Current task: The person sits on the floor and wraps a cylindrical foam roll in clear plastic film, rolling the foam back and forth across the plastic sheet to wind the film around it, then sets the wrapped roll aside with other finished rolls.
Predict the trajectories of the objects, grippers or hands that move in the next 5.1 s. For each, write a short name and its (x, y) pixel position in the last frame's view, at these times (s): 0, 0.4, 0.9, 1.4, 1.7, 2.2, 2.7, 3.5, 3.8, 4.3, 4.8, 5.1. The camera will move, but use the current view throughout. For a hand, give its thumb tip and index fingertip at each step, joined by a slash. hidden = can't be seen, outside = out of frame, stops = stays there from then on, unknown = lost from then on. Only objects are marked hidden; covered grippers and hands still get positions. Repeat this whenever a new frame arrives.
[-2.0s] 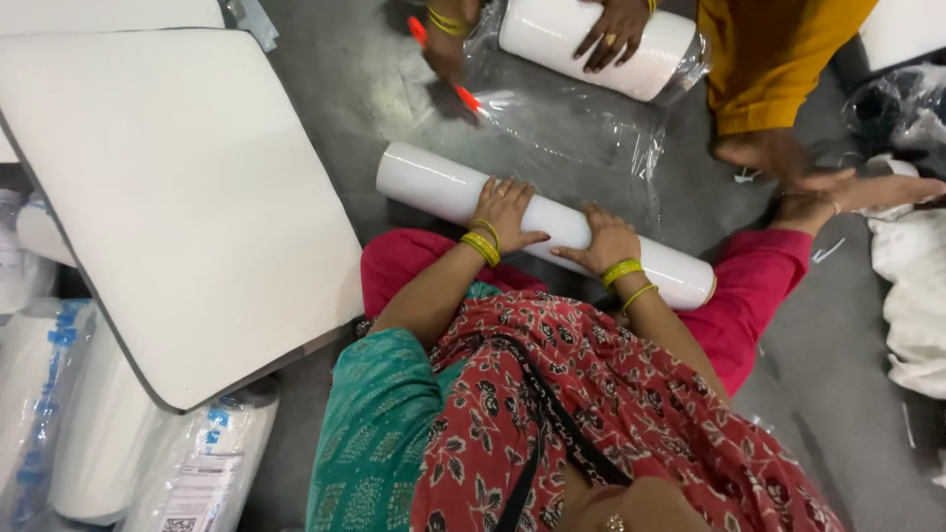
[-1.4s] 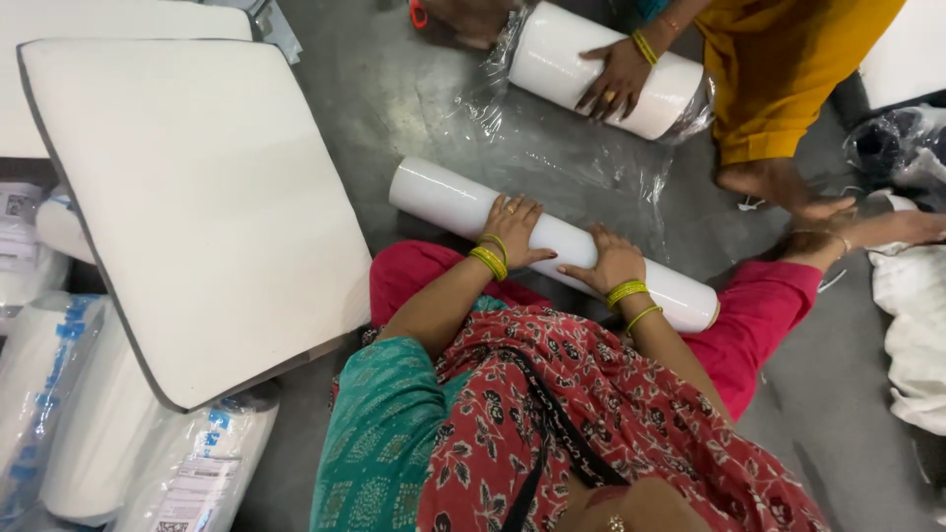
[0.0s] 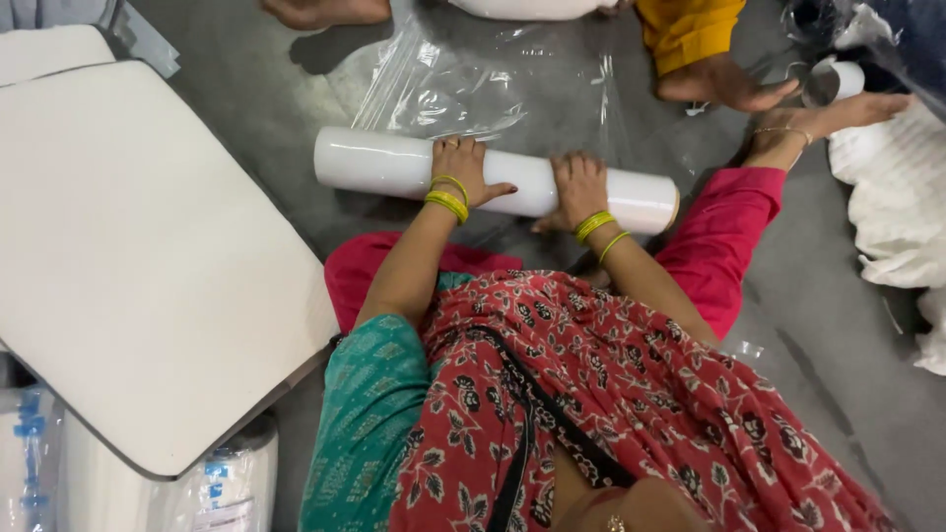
roll of clear stretch film: (498, 182) (494, 178) (497, 191) (497, 191) (497, 192) (496, 194) (494, 194) (495, 198) (491, 200) (504, 184) (534, 191) (527, 195)
left hand: (514, 189)/(479, 147) (488, 211)/(473, 142) (489, 220)/(477, 154) (485, 220)/(472, 150) (483, 221)/(473, 153) (481, 226)/(471, 156) (480, 227)/(468, 157) (477, 197)/(453, 144) (347, 155)/(305, 150) (315, 152)/(318, 172) (295, 173)/(302, 196) (287, 174)/(295, 195)
right hand: (535, 225)/(550, 153) (544, 218)/(547, 156) (539, 233)/(550, 168) (524, 227)/(543, 162) (521, 229)/(542, 168) (519, 229)/(540, 167) (516, 230)/(539, 171) (539, 233)/(552, 166) (634, 191)/(683, 180) (698, 200)/(692, 214) (787, 229)/(763, 240) (780, 235)/(749, 232)

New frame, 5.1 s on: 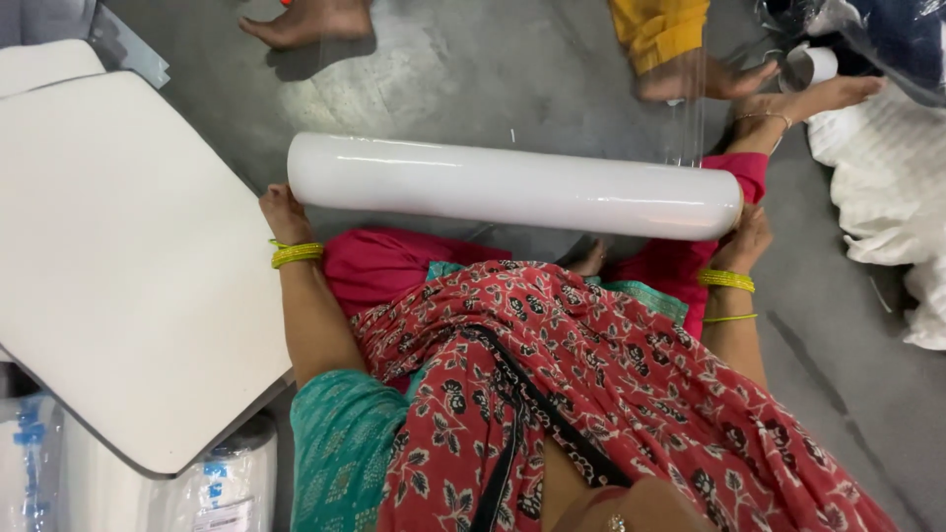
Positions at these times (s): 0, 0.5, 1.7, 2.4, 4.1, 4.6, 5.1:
roll of clear stretch film: (514, 186) (502, 194) (495, 192) (488, 217) (514, 232) (522, 229) (484, 212)
white foam pillow with grey sides: (130, 269) (130, 269) (95, 173) (510, 21) (541, 68) stops
left hand: (277, 179)/(286, 200) (310, 174)/(312, 183) (38, 162)/(3, 164) (421, 22)/(387, 5) unknown
right hand: (765, 211)/(735, 211) (720, 196)/(698, 206) (639, 189)/(667, 198) (633, 208)/(664, 213) (610, 229)/(649, 198) (613, 227)/(648, 192) (611, 218)/(646, 183)

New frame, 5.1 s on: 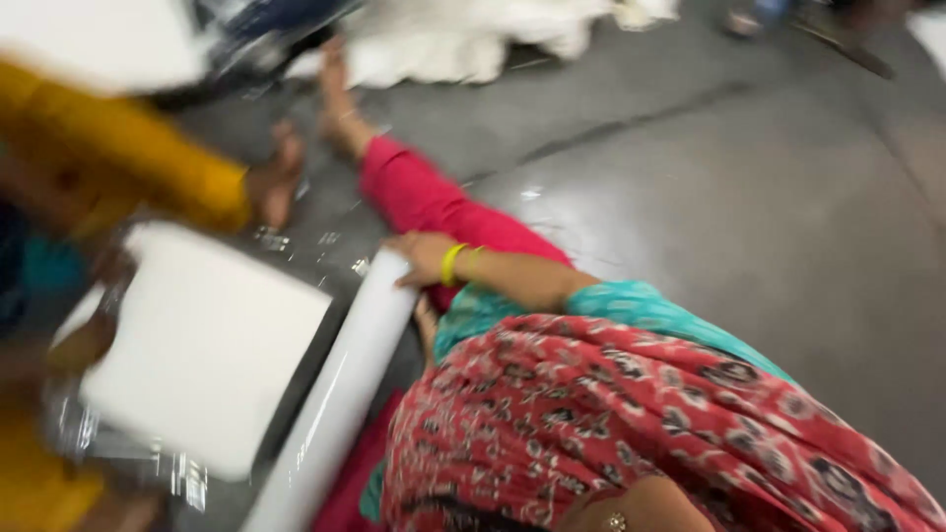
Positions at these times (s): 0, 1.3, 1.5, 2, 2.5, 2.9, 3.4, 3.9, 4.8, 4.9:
roll of clear stretch film: (328, 402) (330, 365) (330, 366) (306, 343) (306, 346) (315, 351) (320, 351) stops
left hand: (213, 481)/(204, 486) (210, 483)/(195, 505) (209, 482)/(195, 508) (188, 502)/(213, 502) (196, 496)/(195, 505) (202, 489)/(165, 520) (205, 482)/(183, 495) (213, 475)/(194, 495) (214, 465)/(206, 475) (214, 463)/(207, 475)
right hand: (397, 287)/(384, 241) (388, 243)/(403, 210) (387, 240)/(403, 207) (396, 207)/(410, 205) (405, 214)/(404, 192) (387, 206)/(406, 198) (389, 220)/(383, 193) (373, 233)/(380, 201) stops

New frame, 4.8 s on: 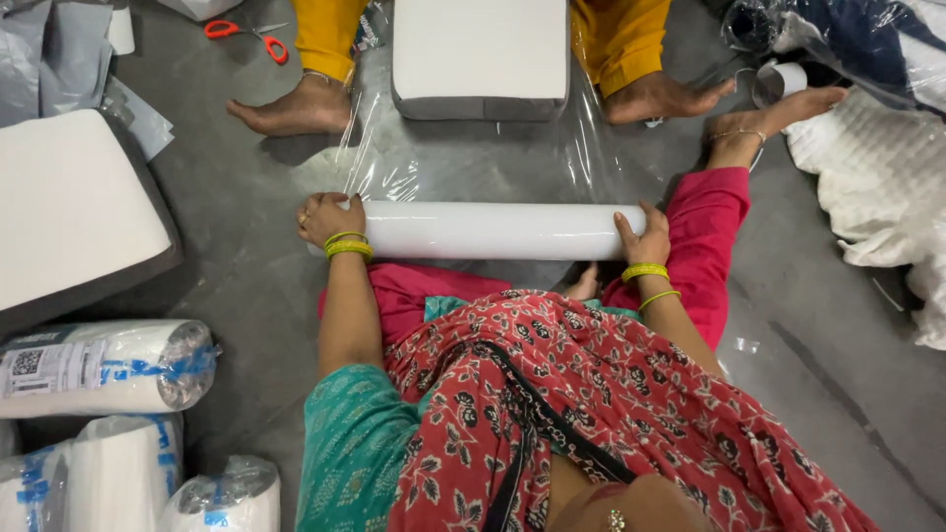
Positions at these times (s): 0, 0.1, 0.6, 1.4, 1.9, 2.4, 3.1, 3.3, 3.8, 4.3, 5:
roll of clear stretch film: (488, 231) (488, 231) (490, 231) (489, 230) (489, 230) (488, 231) (479, 209) (478, 206) (476, 217) (477, 226) (479, 225)
left hand: (354, 199)/(343, 197) (356, 199)/(344, 199) (356, 198)/(344, 197) (355, 197)/(345, 196) (354, 196)/(343, 195) (355, 197)/(342, 195) (326, 187)/(311, 213) (333, 201)/(321, 217) (331, 200)/(313, 200) (335, 189)/(292, 194) (347, 196)/(305, 193)
right hand: (617, 215)/(643, 200) (618, 215)/(644, 200) (617, 216)/(643, 202) (616, 216)/(643, 201) (617, 216)/(642, 201) (617, 216)/(642, 201) (613, 243)/(641, 223) (635, 205)/(637, 214) (610, 228)/(640, 207) (607, 207)/(642, 197) (608, 211)/(641, 199)

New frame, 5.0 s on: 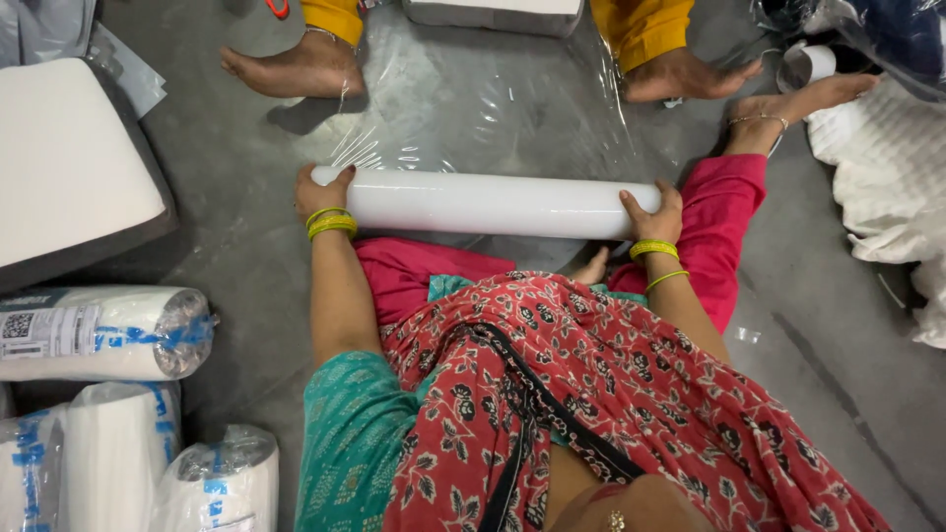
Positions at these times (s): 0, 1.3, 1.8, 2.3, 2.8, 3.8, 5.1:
roll of clear stretch film: (488, 204) (487, 205) (487, 204) (487, 205) (487, 204) (490, 192) (492, 183)
left hand: (352, 170)/(309, 165) (350, 172)/(310, 168) (350, 171)/(309, 165) (350, 172)/(309, 165) (352, 168)/(309, 164) (333, 174)/(318, 181) (326, 157)/(315, 187)
right hand: (624, 193)/(659, 181) (623, 193)/(658, 181) (624, 194)/(659, 181) (623, 194)/(659, 181) (623, 193)/(660, 180) (648, 203)/(662, 198) (639, 202)/(658, 200)

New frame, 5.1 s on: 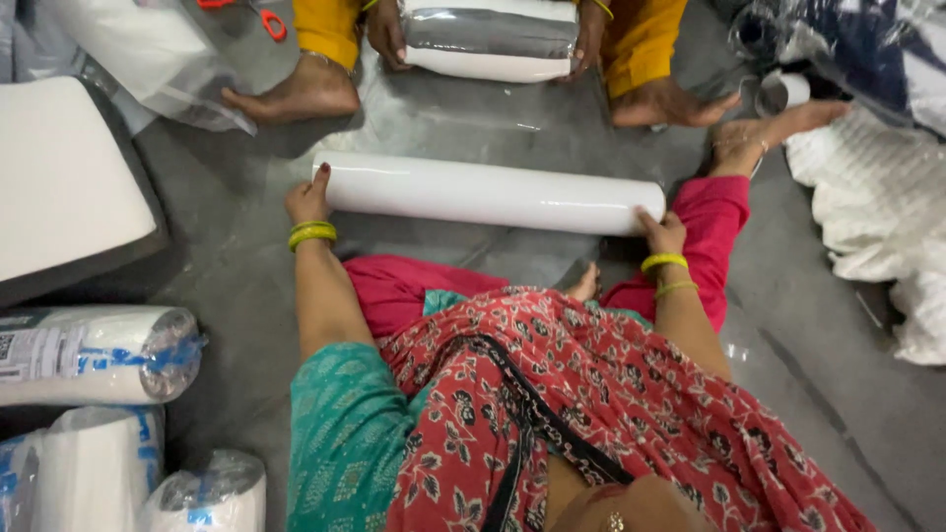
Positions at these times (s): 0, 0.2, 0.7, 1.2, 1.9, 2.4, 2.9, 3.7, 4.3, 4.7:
roll of clear stretch film: (489, 194) (500, 186) (499, 194) (491, 216) stops
left hand: (328, 167)/(316, 196) (320, 165)/(324, 189) (306, 167)/(318, 194) (323, 176)/(316, 203) (328, 182)/(319, 209) (327, 182)/(322, 204) (327, 183)/(322, 210) stops
right hand: (632, 212)/(650, 210) (664, 193)/(665, 203) (684, 192)/(681, 222) (639, 213)/(653, 221) (633, 211)/(648, 212) stops

